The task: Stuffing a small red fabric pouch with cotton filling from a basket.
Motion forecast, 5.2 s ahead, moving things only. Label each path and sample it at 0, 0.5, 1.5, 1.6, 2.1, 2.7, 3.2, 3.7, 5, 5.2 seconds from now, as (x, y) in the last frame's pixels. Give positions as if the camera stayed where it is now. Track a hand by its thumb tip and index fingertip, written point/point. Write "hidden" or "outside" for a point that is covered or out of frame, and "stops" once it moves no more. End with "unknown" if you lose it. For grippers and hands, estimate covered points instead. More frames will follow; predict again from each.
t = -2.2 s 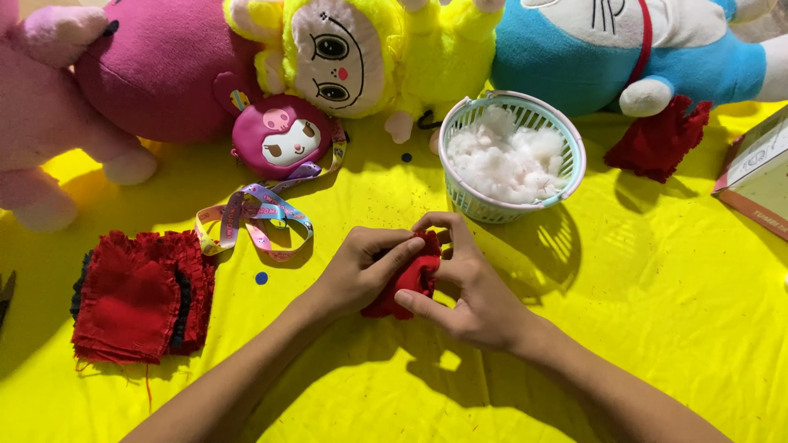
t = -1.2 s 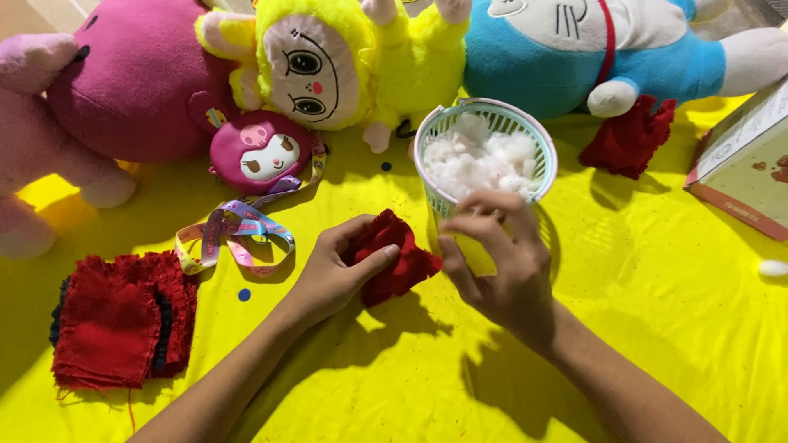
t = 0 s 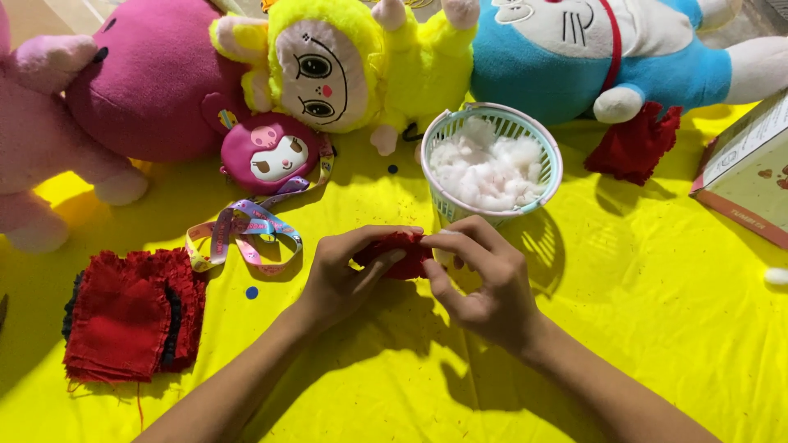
small red fabric pouch: (396, 252) (397, 247) (404, 237) (398, 236) (398, 246) (395, 247) (390, 243) (395, 240) (399, 260) (399, 261)
white cotton tuft: hidden hidden (444, 250) (438, 248) (437, 228) (430, 235) (423, 241) (419, 241) hidden hidden
left hand: (405, 252)/(413, 230) (413, 275)/(410, 212) (392, 251)/(396, 188) (396, 253)/(389, 188) (407, 269)/(399, 226) (408, 268)/(404, 224) (407, 269)/(400, 226) (402, 263)/(396, 222) (409, 270)/(410, 254) (401, 252)/(403, 258)
right hand: (427, 260)/(422, 242) (421, 260)/(421, 257) (453, 246)/(428, 220) (448, 249)/(429, 220) (441, 240)/(452, 214) (427, 253)/(418, 244) (432, 249)/(426, 232) (426, 256)/(435, 238) (405, 285)/(412, 228) (409, 277)/(418, 228)

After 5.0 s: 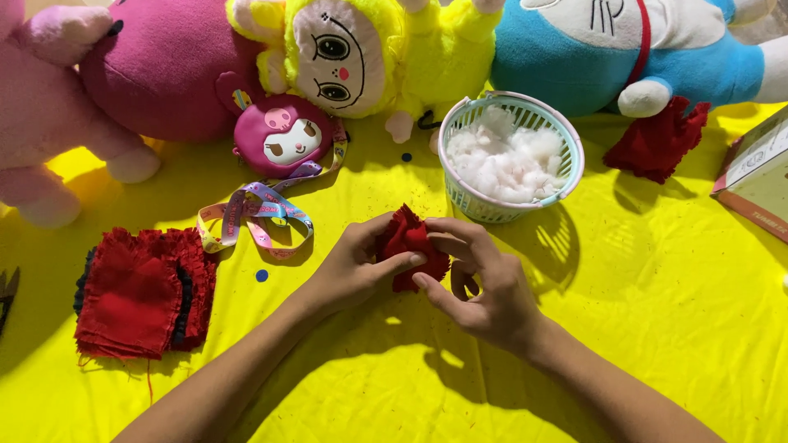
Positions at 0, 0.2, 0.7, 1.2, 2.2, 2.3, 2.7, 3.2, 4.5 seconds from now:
small red fabric pouch: (412, 250) (413, 250) (418, 248) (420, 253) (421, 263) (418, 267) (412, 280) (409, 258) (406, 235)
left hand: (422, 260)/(423, 245) (415, 242)/(417, 248) (415, 242)/(415, 249) (420, 244)/(420, 253) (401, 222)/(411, 244) (403, 226)/(414, 242) (413, 234)/(418, 247) (420, 246)/(418, 232) (421, 254)/(414, 223)
right hand: (419, 275)/(429, 217) (423, 267)/(435, 218) (417, 264)/(434, 230) (409, 273)/(428, 228) (407, 282)/(405, 248) (409, 287)/(406, 258) (409, 300)/(418, 299) (409, 268)/(419, 265) (425, 260)/(427, 246)

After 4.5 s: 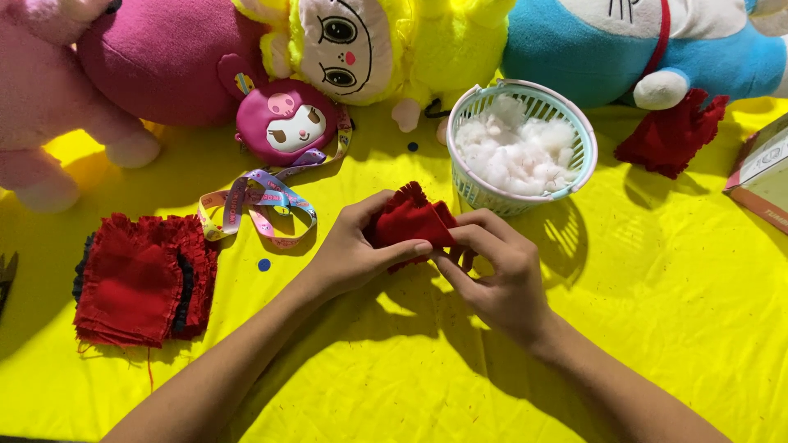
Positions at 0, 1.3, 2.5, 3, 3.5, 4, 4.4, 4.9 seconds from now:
left hand: (427, 246)/(421, 214) (419, 245)/(419, 218) (425, 255)/(427, 229) (425, 257)/(428, 228) (427, 258)/(430, 227) (427, 256)/(429, 230) (427, 254)/(428, 215) (431, 255)/(432, 221)
right hand: (432, 252)/(434, 238) (510, 188)/(510, 172) (532, 191)/(502, 179) (531, 189)/(499, 179) (515, 188)/(502, 176) (511, 202)/(507, 179) (497, 235)/(485, 206) (468, 231)/(457, 208)

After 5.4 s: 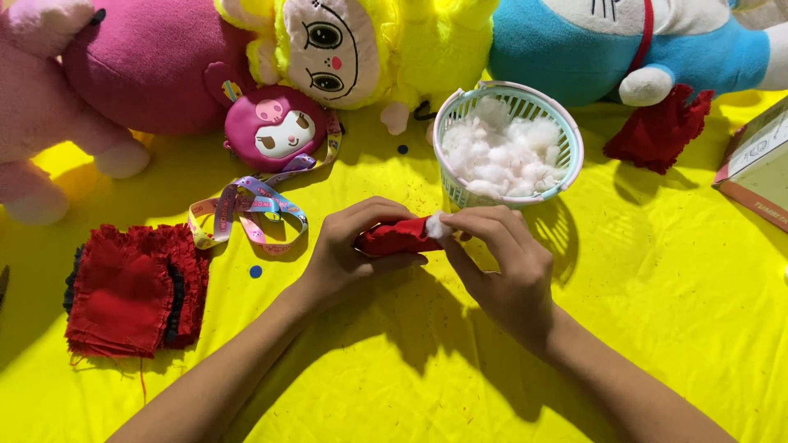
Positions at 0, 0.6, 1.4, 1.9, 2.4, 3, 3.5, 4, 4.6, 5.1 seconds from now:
small red fabric pouch: (398, 236) (400, 237) (417, 240) (411, 252) (408, 264) (409, 261) (413, 243) stops
left hand: (420, 254)/(417, 220) (418, 248)/(412, 217) (406, 232)/(407, 210) (397, 222)/(408, 223) (403, 224)/(415, 228) (405, 221)/(416, 221) (406, 220)/(412, 220) (415, 240)/(418, 217) (400, 219)/(415, 220) (391, 221)/(409, 225)
right hand: (443, 231)/(444, 218) (436, 247)/(424, 239) (430, 246)/(426, 227) (429, 243)/(420, 234) (401, 281)/(404, 267) (402, 279)/(409, 273) (410, 265)/(427, 223) (429, 242)/(428, 234) (422, 246)/(434, 221) (403, 271)/(435, 200)

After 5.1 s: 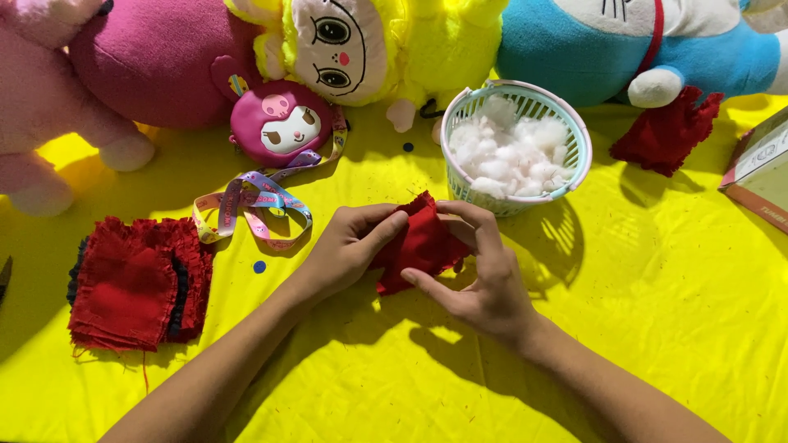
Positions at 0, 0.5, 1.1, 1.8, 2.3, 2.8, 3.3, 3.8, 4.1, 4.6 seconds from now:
small red fabric pouch: (416, 244) (421, 261) (419, 258) (422, 263) (416, 263) (417, 256) (412, 251) (411, 256) (412, 254) (409, 267)
left hand: (396, 219)/(414, 223) (405, 217)/(394, 252) (402, 223)/(409, 240) (407, 225)/(410, 236) (404, 222)/(407, 237) (403, 220)/(407, 234) (405, 211)/(404, 228) (402, 213)/(404, 234) (401, 217)/(404, 236) (407, 228)/(417, 243)
right hand: (408, 269)/(442, 199) (420, 274)/(433, 213) (409, 273)/(431, 208) (414, 275)/(427, 234) (401, 277)/(414, 233) (402, 271)/(422, 214) (397, 270)/(416, 226) (486, 192)/(487, 179) (502, 207)/(503, 195) (444, 239)/(428, 232)

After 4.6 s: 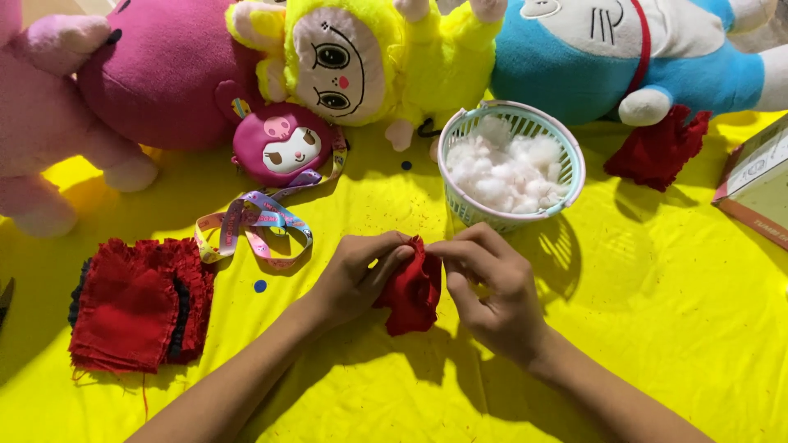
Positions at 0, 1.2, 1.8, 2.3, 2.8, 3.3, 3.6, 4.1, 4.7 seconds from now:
small red fabric pouch: (410, 284) (403, 264) (405, 261) (410, 262) (410, 253) (409, 259) stops
left hand: (407, 245)/(417, 260) (420, 267)/(422, 242) (394, 265)/(433, 225) (408, 303)/(438, 223) (427, 277)/(429, 213) (409, 242)/(419, 206) (410, 244)/(424, 246) (411, 246)/(420, 251) (417, 248)/(419, 242)
right hand: (444, 257)/(428, 250) (438, 268)/(451, 266) (432, 269)/(428, 265) (438, 266)/(426, 246) (454, 242)/(444, 235) (427, 270)/(442, 219) (426, 276)/(436, 220) (424, 279)/(437, 225) (410, 287)/(431, 231)

